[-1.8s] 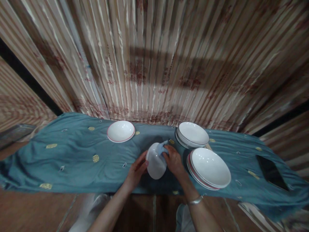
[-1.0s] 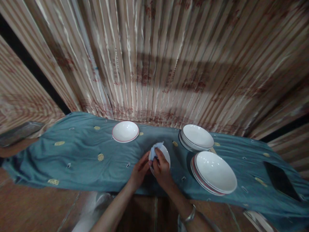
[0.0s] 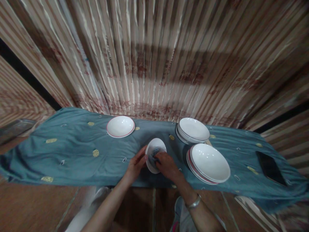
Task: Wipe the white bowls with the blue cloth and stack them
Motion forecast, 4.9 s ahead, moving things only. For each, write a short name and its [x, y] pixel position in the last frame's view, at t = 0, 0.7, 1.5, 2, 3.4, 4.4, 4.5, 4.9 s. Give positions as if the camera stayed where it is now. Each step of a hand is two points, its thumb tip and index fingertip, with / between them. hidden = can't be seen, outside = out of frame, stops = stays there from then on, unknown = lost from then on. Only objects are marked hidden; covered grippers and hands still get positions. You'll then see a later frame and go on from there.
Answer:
blue cloth: [156, 154] [154, 146] [152, 164] [157, 160] [151, 152] stops
right hand: [158, 161]/[153, 159] [156, 147]/[155, 140] [150, 162]/[151, 165] [158, 163]/[155, 162] [150, 157]/[147, 154] [150, 158]/[146, 156] stops

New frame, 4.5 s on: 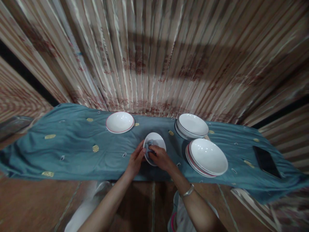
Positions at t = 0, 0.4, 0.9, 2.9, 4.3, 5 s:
white bowl with red floral pattern: [155, 148] [155, 149] [156, 149] [147, 147] [137, 146] [135, 146]
blue cloth: [151, 147] [150, 147] [151, 150] [166, 145] [135, 141] [148, 142]
left hand: [146, 148]/[146, 141] [146, 148]/[145, 141] [148, 148]/[147, 140] [135, 149]/[129, 139] [134, 151]/[135, 147] [128, 146]/[127, 146]
right hand: [150, 153]/[146, 151] [149, 153]/[146, 152] [151, 154]/[150, 157] [170, 143]/[167, 142] [135, 152]/[131, 140] [151, 138]/[146, 134]

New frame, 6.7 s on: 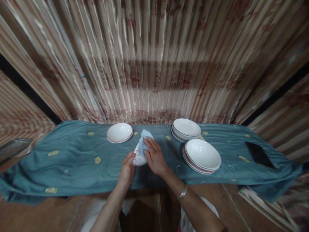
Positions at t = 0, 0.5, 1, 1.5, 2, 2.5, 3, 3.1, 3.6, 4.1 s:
blue cloth: [144, 141] [144, 142] [144, 142] [148, 145] [140, 148] [147, 145] [152, 144] [152, 144] [139, 147] [142, 143]
right hand: [145, 151]/[144, 140] [145, 153]/[143, 142] [147, 150]/[144, 139] [151, 146]/[148, 137] [141, 159]/[139, 146] [149, 147]/[147, 138] [154, 142]/[150, 138] [153, 142]/[150, 138] [140, 160]/[137, 147] [144, 151]/[142, 140]

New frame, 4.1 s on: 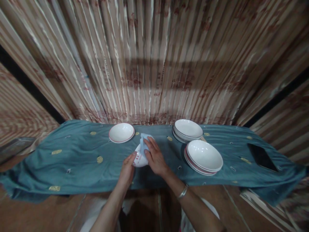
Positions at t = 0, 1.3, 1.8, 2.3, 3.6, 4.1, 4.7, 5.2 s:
white bowl with red floral pattern: [141, 155] [140, 150] [143, 149] [144, 149] [147, 147] [148, 148] [149, 148] [151, 152]
blue cloth: [144, 143] [154, 151] [157, 147] [156, 149] [144, 153] [148, 148] [145, 148] [158, 143]
left hand: [139, 153]/[141, 151] [130, 148]/[135, 143] [135, 150]/[138, 143] [136, 150]/[139, 145] [142, 152]/[143, 150] unknown
right hand: [146, 151]/[144, 140] [154, 149]/[153, 144] [156, 146]/[154, 141] [156, 147]/[154, 143] [147, 165]/[141, 154] [148, 157]/[146, 146] [148, 158]/[143, 146] [161, 143]/[157, 138]

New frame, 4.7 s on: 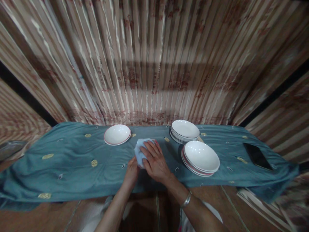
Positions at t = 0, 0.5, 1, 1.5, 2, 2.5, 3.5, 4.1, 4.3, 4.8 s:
white bowl with red floral pattern: [145, 150] [148, 154] [144, 154] [139, 151] [138, 150] [138, 152] [145, 152] [151, 160] [150, 160] [149, 162]
blue cloth: [141, 150] [155, 145] [157, 148] [153, 153] [156, 146] [145, 148] [161, 150] [157, 150] [156, 148] [148, 146]
left hand: [140, 158]/[139, 150] [139, 153]/[142, 153] [134, 153]/[138, 148] [127, 151]/[129, 144] [126, 151]/[130, 145] [128, 151]/[132, 144] [150, 164]/[152, 163] [155, 175]/[153, 157] [153, 172]/[135, 154] [153, 173]/[137, 156]
right hand: [144, 160]/[139, 148] [158, 145]/[154, 139] [158, 147]/[155, 141] [153, 153]/[150, 151] [157, 149]/[156, 140] [146, 162]/[142, 150] [161, 146]/[158, 148] [160, 149]/[157, 145] [157, 147]/[155, 145] [147, 150]/[145, 148]

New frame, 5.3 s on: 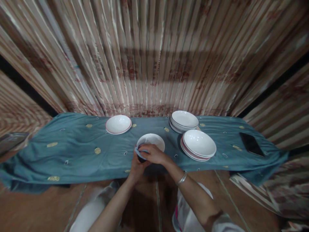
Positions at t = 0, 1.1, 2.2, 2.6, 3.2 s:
white bowl with red floral pattern: [151, 146] [151, 143] [199, 140] stops
blue cloth: [140, 153] hidden [216, 149] [216, 149] [214, 144]
left hand: [151, 159]/[140, 144] [153, 156]/[139, 139] [203, 152]/[188, 134] [203, 153]/[185, 133] [200, 158]/[190, 137]

